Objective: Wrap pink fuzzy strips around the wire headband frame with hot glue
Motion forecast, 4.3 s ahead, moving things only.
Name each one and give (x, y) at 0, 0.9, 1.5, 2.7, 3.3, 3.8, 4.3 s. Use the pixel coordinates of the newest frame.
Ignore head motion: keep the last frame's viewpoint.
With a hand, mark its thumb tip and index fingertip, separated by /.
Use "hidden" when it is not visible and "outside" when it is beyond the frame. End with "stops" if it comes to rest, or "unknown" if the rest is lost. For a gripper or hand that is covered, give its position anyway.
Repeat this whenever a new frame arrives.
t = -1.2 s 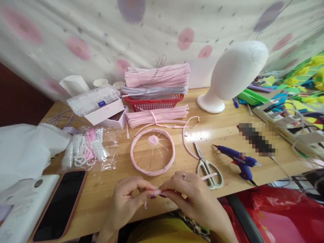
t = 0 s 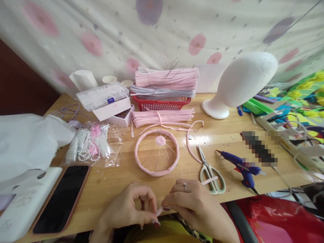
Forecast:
pink fuzzy pipe cleaner strip: (160, 211) (161, 207) (164, 208) (190, 170) (204, 164) (203, 167) (189, 165)
round pink wire headband frame: (157, 153) (157, 153) (157, 153) (157, 153) (160, 163) (148, 175) (153, 168)
left hand: (160, 221)/(154, 214) (163, 216)/(154, 201) (162, 211)/(162, 213) (135, 172)/(133, 180) (140, 162)/(148, 163) (132, 155)/(138, 147) (138, 146)/(136, 140)
right hand: (168, 199)/(159, 209) (171, 200)/(163, 207) (169, 200)/(165, 206) (197, 175)/(193, 180) (209, 169)/(202, 174) (205, 172)/(198, 174) (189, 169)/(184, 173)

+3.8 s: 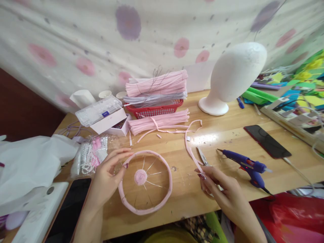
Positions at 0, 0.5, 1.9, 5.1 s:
pink fuzzy pipe cleaner strip: (199, 169) (183, 169) (162, 165) (121, 181)
round pink wire headband frame: (145, 182) (148, 174) (155, 148) (152, 153)
left hand: (127, 164)/(132, 156) (131, 155)/(129, 149) (137, 164)/(142, 165) (127, 173)/(135, 172)
right hand: (201, 174)/(196, 177) (183, 173)/(180, 177) (165, 170)/(161, 171) unknown

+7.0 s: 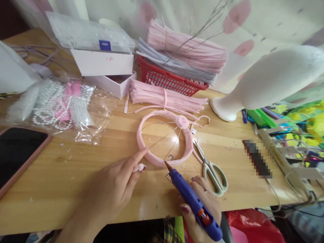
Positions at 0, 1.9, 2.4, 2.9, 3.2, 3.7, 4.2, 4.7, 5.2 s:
pink fuzzy pipe cleaner strip: (139, 168) (140, 168) (135, 159) (133, 215) (155, 199) (173, 172) (177, 168) (179, 170) (181, 171)
blue hot glue gun: (193, 201) (198, 195) (251, 170) (246, 168) stops
left hand: (138, 166)/(148, 150) (139, 166)/(148, 151) (135, 162)/(138, 156) (138, 156)/(136, 161) (147, 180)/(140, 188) (142, 169)/(149, 159) (150, 166)/(157, 153) (154, 166)/(158, 153) (167, 164)/(166, 164)
right hand: (181, 202)/(184, 199) (187, 200)/(183, 195) (243, 160)/(233, 170) (189, 213)/(194, 191) (161, 202)/(154, 203) (183, 177)/(176, 176) (188, 172)/(180, 172) (190, 173)/(182, 173) (193, 173)/(183, 174)

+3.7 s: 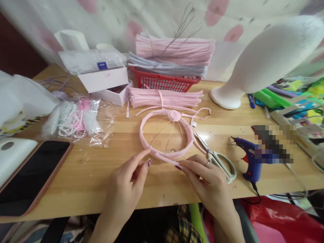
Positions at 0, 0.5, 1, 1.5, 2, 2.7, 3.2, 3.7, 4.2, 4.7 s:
pink fuzzy pipe cleaner strip: (173, 163) (177, 159) (180, 161) (182, 161) (184, 160) (185, 158) (185, 158) (184, 157) (184, 156) (188, 154)
left hand: (145, 162)/(151, 153) (152, 159)/(158, 148) (157, 159)/(159, 148) (168, 157)/(168, 157) (166, 157)/(166, 158) (167, 158)/(168, 156) (168, 159)/(168, 157) (167, 156)/(166, 156) (167, 156)/(167, 158) (163, 158)/(164, 155)
right hand: (183, 166)/(176, 166) (188, 162)/(181, 163) (191, 162)/(183, 164) (194, 162)/(185, 164) (195, 160)/(186, 162) (195, 156)/(187, 159) (197, 155)/(188, 158) (196, 155)/(187, 158) (195, 153)/(187, 156) (195, 152)/(191, 150)

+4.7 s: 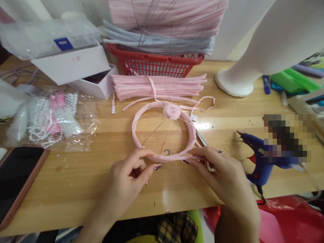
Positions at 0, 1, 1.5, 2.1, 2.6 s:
pink fuzzy pipe cleaner strip: (182, 158) (162, 174) (157, 170) (158, 169) (161, 168)
round pink wire headband frame: (164, 131) (147, 144) (145, 142) (147, 140) (149, 139)
left hand: (152, 163)/(154, 159) (124, 164)/(125, 160) (129, 160)/(131, 156) (132, 165)/(135, 158) (139, 161)/(136, 162)
right hand: (191, 156)/(187, 152) (169, 173)/(161, 169) (176, 173)/(155, 171) (180, 171)/(158, 169) (182, 170)/(161, 169)

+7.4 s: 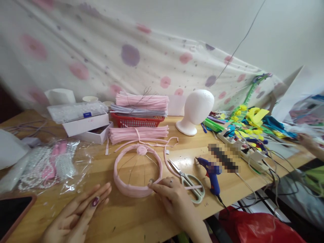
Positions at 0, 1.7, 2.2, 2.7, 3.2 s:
pink fuzzy pipe cleaner strip: (158, 181) (159, 186) (159, 186) (156, 199) (159, 200)
right hand: (160, 190)/(146, 185) (235, 174)/(219, 165) (227, 178)/(230, 155) (159, 189)/(156, 197) (213, 172)/(240, 175)

